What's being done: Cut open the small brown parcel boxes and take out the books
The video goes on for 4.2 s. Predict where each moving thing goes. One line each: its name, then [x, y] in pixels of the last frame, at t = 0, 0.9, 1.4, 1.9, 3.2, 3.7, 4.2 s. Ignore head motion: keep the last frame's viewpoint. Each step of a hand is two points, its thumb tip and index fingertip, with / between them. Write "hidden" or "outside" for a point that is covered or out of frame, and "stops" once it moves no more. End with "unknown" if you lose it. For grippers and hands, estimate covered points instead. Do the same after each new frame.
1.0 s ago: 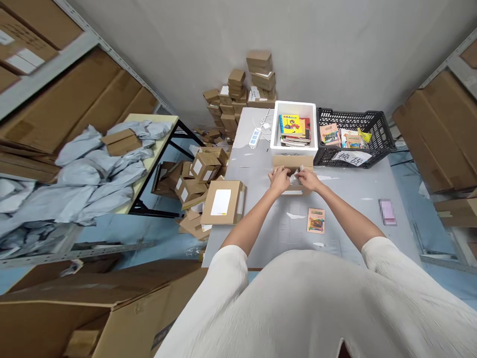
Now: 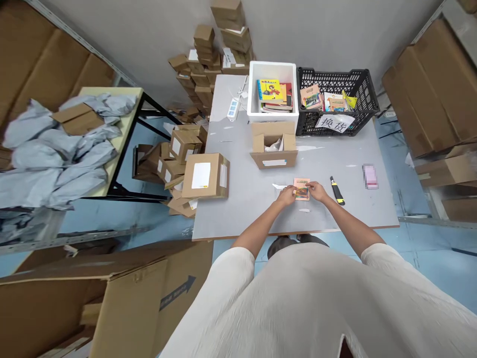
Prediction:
small pink book: [302, 189] [302, 192] [287, 193] [299, 193] [283, 195] [286, 198] [306, 184]
left hand: [293, 195]/[298, 189] [303, 198]/[301, 194] [284, 197]/[281, 190] [296, 202]/[296, 194] [281, 202]/[277, 196] [284, 206]/[280, 199] [301, 191]/[300, 183]
right hand: [309, 189]/[304, 186] [306, 188]/[304, 192] [299, 196]/[298, 196] [304, 195]/[304, 195] [291, 199]/[292, 196] [291, 204]/[293, 201] [311, 192]/[312, 192]

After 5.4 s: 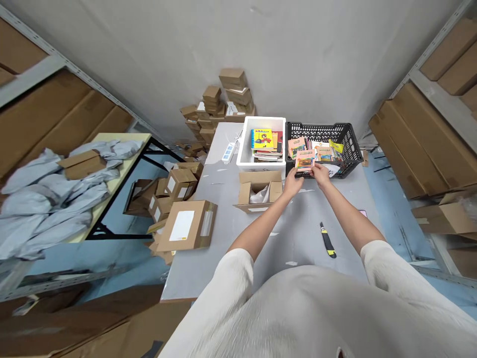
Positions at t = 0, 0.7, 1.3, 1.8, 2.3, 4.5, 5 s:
open brown parcel box with packing paper: [259, 193] [259, 193] [264, 196] [267, 194] [271, 199] [173, 238] [173, 238]
small pink book: [305, 161] [299, 151] stops
taped brown parcel box with white labels: [188, 226] [188, 226] [188, 226] [188, 226] [188, 226] [190, 231] [205, 231]
left hand: [301, 179]/[301, 167] [294, 188]/[296, 179] [256, 207]/[254, 193] [251, 208]/[244, 200] [247, 220]/[247, 213] [161, 246]/[164, 233] [185, 253]/[192, 232]
right hand: [309, 167]/[308, 164] [302, 179]/[302, 176] [287, 206]/[286, 197] [279, 205]/[282, 202] [286, 214]/[286, 210] [195, 232]/[199, 225] [212, 236]/[215, 230]

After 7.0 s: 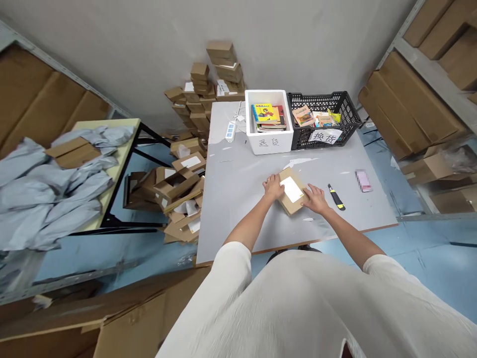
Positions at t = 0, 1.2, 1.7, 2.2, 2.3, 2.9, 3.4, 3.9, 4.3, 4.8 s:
left hand: [282, 186]/[281, 177] [275, 182]/[269, 175] [277, 191]/[271, 183] [279, 188]/[273, 180] [279, 188]/[274, 182] [276, 189]/[270, 186] [280, 195]/[274, 181] [279, 181]/[270, 175] [281, 191]/[278, 181] [281, 195]/[286, 189]
right hand: [302, 204]/[302, 191] [311, 174]/[313, 170] [311, 185]/[315, 179] [308, 187]/[310, 179] [309, 186]/[312, 180] [311, 186]/[313, 185] [309, 191]/[311, 179] [315, 177]/[316, 173] [313, 187]/[314, 183] [311, 187]/[311, 183]

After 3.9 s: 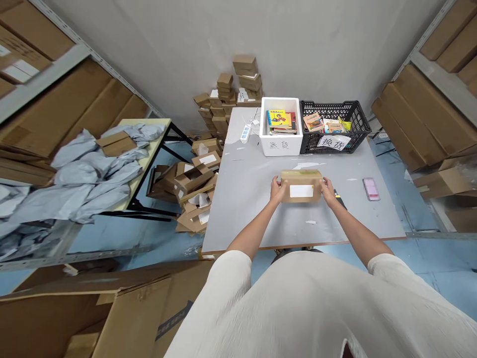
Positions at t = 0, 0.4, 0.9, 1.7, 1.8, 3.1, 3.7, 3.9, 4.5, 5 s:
taped brown parcel box with white labels: [301, 186] [301, 191] [302, 191] [270, 190] [265, 191] [282, 185] [297, 190] stops
left hand: [285, 181]/[277, 175] [286, 191]/[284, 182] [286, 195]/[291, 189] [255, 190]/[252, 184] [252, 191]/[249, 186] [265, 185]/[265, 179] [280, 192]/[280, 189] [282, 192]/[281, 185] [293, 195]/[295, 189] [292, 195]/[293, 188]
right hand: [320, 180]/[322, 177] [317, 190]/[319, 187] [316, 189]/[316, 186] [280, 190]/[286, 180] [277, 190]/[281, 182] [297, 192]/[297, 187] [315, 195]/[313, 190] [319, 195]/[316, 191] [336, 204]/[338, 201] [337, 208]/[337, 203]

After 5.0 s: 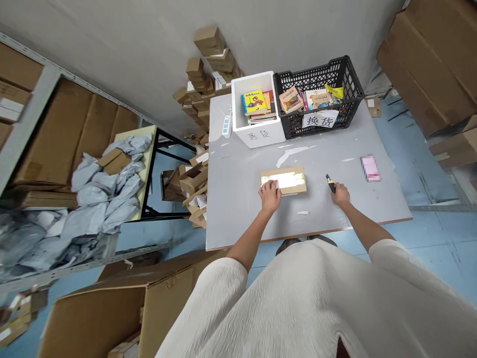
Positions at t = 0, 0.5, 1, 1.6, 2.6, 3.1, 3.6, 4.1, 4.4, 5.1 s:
black and yellow utility knife: [332, 185] [324, 169] [278, 182] [275, 183] [271, 181] [273, 182] [281, 181] [304, 177] [317, 176] [322, 178]
left hand: [277, 190]/[278, 181] [278, 190]/[280, 182] [273, 199]/[279, 189] [269, 198]/[274, 187] [269, 196]/[275, 187] [270, 195]/[275, 187] [269, 195]/[274, 187] [268, 196]/[274, 188] [268, 197]/[274, 188] [293, 190]/[293, 183]
right hand: [332, 194]/[333, 188] [324, 172]/[323, 171] [285, 183]/[282, 180] [280, 183]/[280, 180] [280, 182]/[281, 180] [280, 183]/[282, 180] [290, 179]/[290, 179] [313, 177]/[312, 176] [322, 175]/[320, 176] [327, 180]/[324, 179]

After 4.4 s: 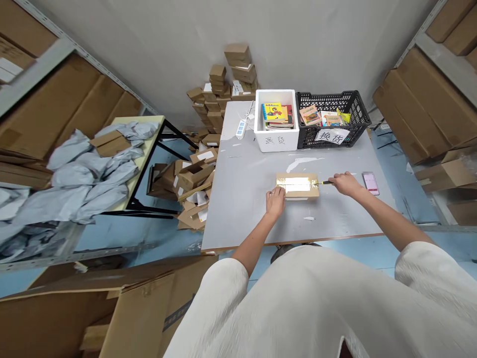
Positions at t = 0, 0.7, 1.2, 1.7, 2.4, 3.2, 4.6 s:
black and yellow utility knife: [329, 182] [332, 185] [327, 183] [326, 190] [326, 189] [326, 186] [309, 174]
left hand: [280, 199]/[286, 190] [303, 194]/[303, 188] [303, 196]/[304, 187] [299, 195]/[301, 186] [298, 185]/[301, 177] [297, 186]/[301, 175] [302, 196]/[299, 183]
right hand: [333, 182]/[330, 184] [337, 188]/[333, 186] [331, 184]/[327, 184] [326, 193]/[330, 196] [327, 192]/[322, 186] [326, 189]/[322, 183] [310, 179]/[307, 174]

